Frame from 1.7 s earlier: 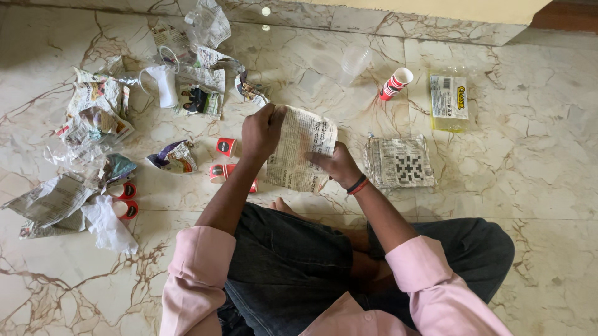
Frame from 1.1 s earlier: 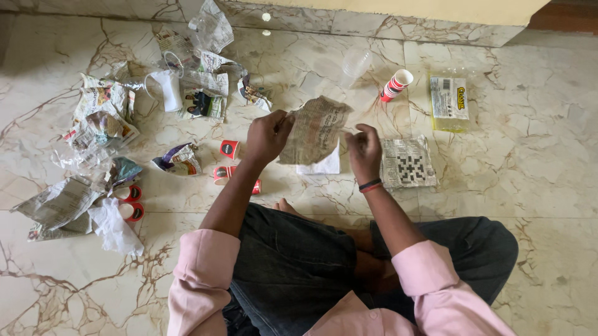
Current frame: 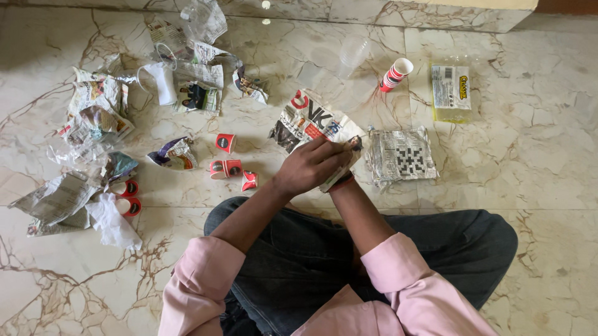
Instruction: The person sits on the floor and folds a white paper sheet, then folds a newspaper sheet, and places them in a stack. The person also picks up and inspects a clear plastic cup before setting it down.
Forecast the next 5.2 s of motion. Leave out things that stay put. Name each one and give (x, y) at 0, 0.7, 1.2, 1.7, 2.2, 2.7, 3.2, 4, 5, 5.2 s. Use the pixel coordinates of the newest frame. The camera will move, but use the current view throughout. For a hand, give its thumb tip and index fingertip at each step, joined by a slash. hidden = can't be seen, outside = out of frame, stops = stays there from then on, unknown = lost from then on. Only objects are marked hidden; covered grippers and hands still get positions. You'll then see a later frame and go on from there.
newspaper sheet with red and black lettering: (316, 135) (323, 140) (327, 150) (326, 139) (328, 136) (327, 145) (328, 142) (316, 127) (323, 150) (324, 151)
left hand: (339, 167)/(350, 153) (347, 163)/(340, 121) (344, 167)/(327, 111) (347, 166)/(354, 138) (347, 163)/(340, 121) (341, 164)/(305, 100) (339, 161)/(317, 111) (347, 159)/(332, 108) (316, 124)/(295, 86) (334, 139)/(306, 96)
right hand: (331, 136)/(320, 128) (340, 132)/(316, 120) (339, 129)/(319, 112) (357, 130)/(331, 123) (363, 122)/(331, 114) (355, 124)/(322, 114) (357, 124)/(322, 115) (358, 122)/(316, 110) (362, 125)/(318, 111) (356, 124)/(312, 112)

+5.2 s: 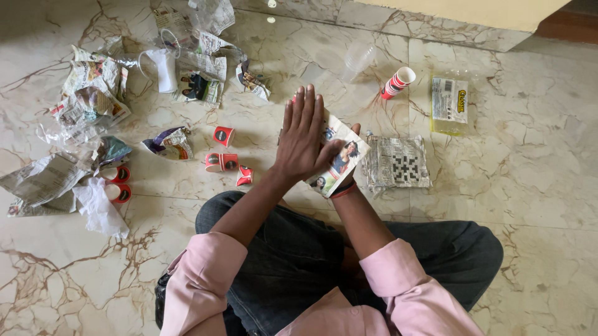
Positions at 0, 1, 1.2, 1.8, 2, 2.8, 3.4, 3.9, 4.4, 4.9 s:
newspaper sheet with red and black lettering: (329, 151) (336, 129) (329, 135) (283, 145) (281, 147) (285, 142) (284, 152) (292, 151) (299, 145) (288, 121)
left hand: (340, 139)/(316, 95) (345, 157)/(331, 107) (312, 120)/(295, 94) (240, 115)/(298, 95) (239, 116)/(295, 94) (245, 118)/(303, 99) (256, 124)/(295, 105) (265, 121)/(304, 114) (264, 123)/(310, 123) (251, 119)/(289, 103)
right hand: (363, 127)/(320, 111) (387, 122)/(348, 100) (367, 122)/(327, 104) (281, 148)/(269, 128) (280, 148)/(269, 121) (291, 143)/(310, 105) (288, 146)/(295, 98) (293, 108)/(307, 75) (299, 88)/(297, 96) (279, 127)/(297, 95)

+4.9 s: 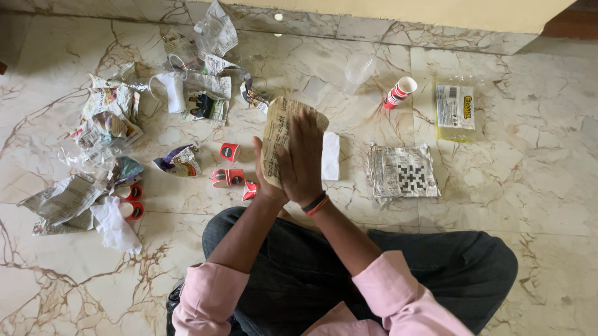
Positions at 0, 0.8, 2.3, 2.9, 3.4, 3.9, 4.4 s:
newspaper sheet with red and black lettering: (290, 140) (292, 132) (302, 140) (275, 143) (266, 133) (305, 123) (364, 167)
left hand: (254, 139)/(291, 121) (259, 138)/(296, 119) (245, 139)/(276, 110) (218, 140)/(268, 111) (213, 143)/(251, 115) (316, 162)/(312, 117) (371, 220)/(369, 173)
right hand: (280, 148)/(297, 114) (297, 119)/(321, 93) (259, 147)/(274, 102) (290, 146)/(303, 105) (268, 219)/(271, 168) (321, 155)/(318, 124) (401, 147)/(383, 141)

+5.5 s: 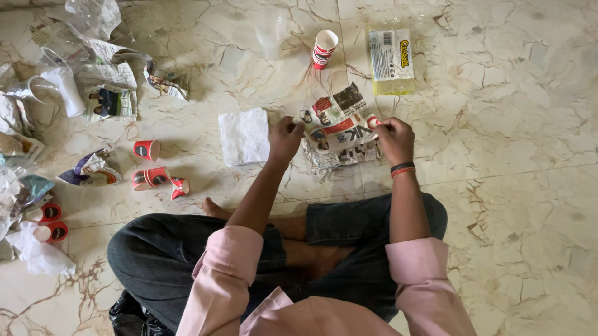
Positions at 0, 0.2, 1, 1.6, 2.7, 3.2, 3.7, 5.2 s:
newspaper sheet with red and black lettering: (338, 121) (340, 128) (340, 138) (343, 135) (338, 137) stops
left hand: (302, 125)/(298, 128) (306, 122)/(300, 120) (307, 129)/(302, 124) (341, 151)/(345, 141) outside outside outside/(232, 308) (169, 240)/(163, 241)
right hand: (379, 126)/(379, 127) (374, 138)/(377, 139) (371, 149)/(375, 149) (322, 136)/(336, 113) (338, 132)/(358, 116) (339, 131)/(359, 117) (340, 132)/(360, 120) (324, 136)/(336, 124)

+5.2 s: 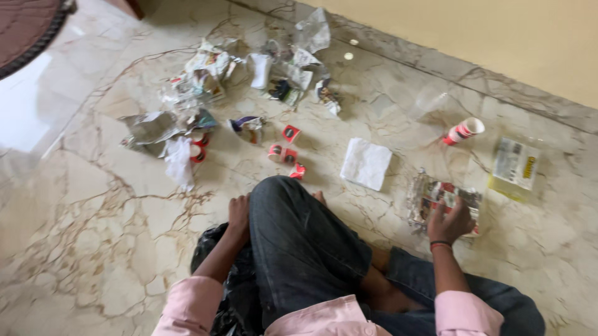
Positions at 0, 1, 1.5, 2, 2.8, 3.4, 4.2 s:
clear plastic cup: (185, 97) (185, 97) (189, 97) (200, 86) (392, 150) (393, 152) (388, 151)
left hand: (261, 208)/(254, 206) (224, 129)/(229, 124) (192, 95)/(188, 97) (190, 76)/(192, 80) (381, 144)/(392, 119) (386, 157)/(390, 156) (386, 166)/(397, 146)
right hand: (441, 198)/(458, 194) (437, 196)/(441, 193) (434, 198)/(437, 197) (436, 198)/(438, 199) (416, 140)/(410, 133) (421, 137)/(401, 134) (416, 138)/(398, 133)

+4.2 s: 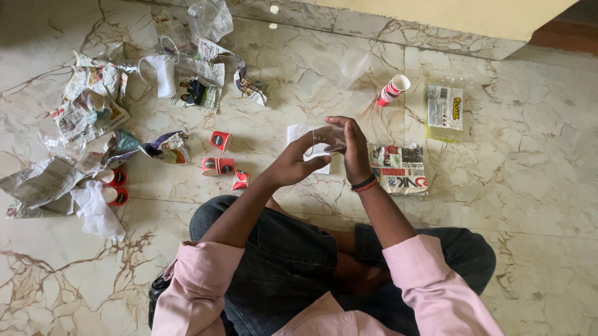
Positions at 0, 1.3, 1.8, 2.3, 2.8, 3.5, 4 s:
left hand: (329, 159)/(334, 134) (332, 163)/(342, 152) (332, 177)/(346, 146) (330, 172)/(344, 152) (330, 170)/(348, 141) (332, 174)/(346, 149) (334, 172)/(346, 147)
right hand: (351, 122)/(332, 119) (352, 126)/(329, 126) (355, 125)/(336, 121) (358, 128)/(339, 124) (356, 129)/(338, 126) (360, 133)/(343, 124) (360, 134)/(344, 123)

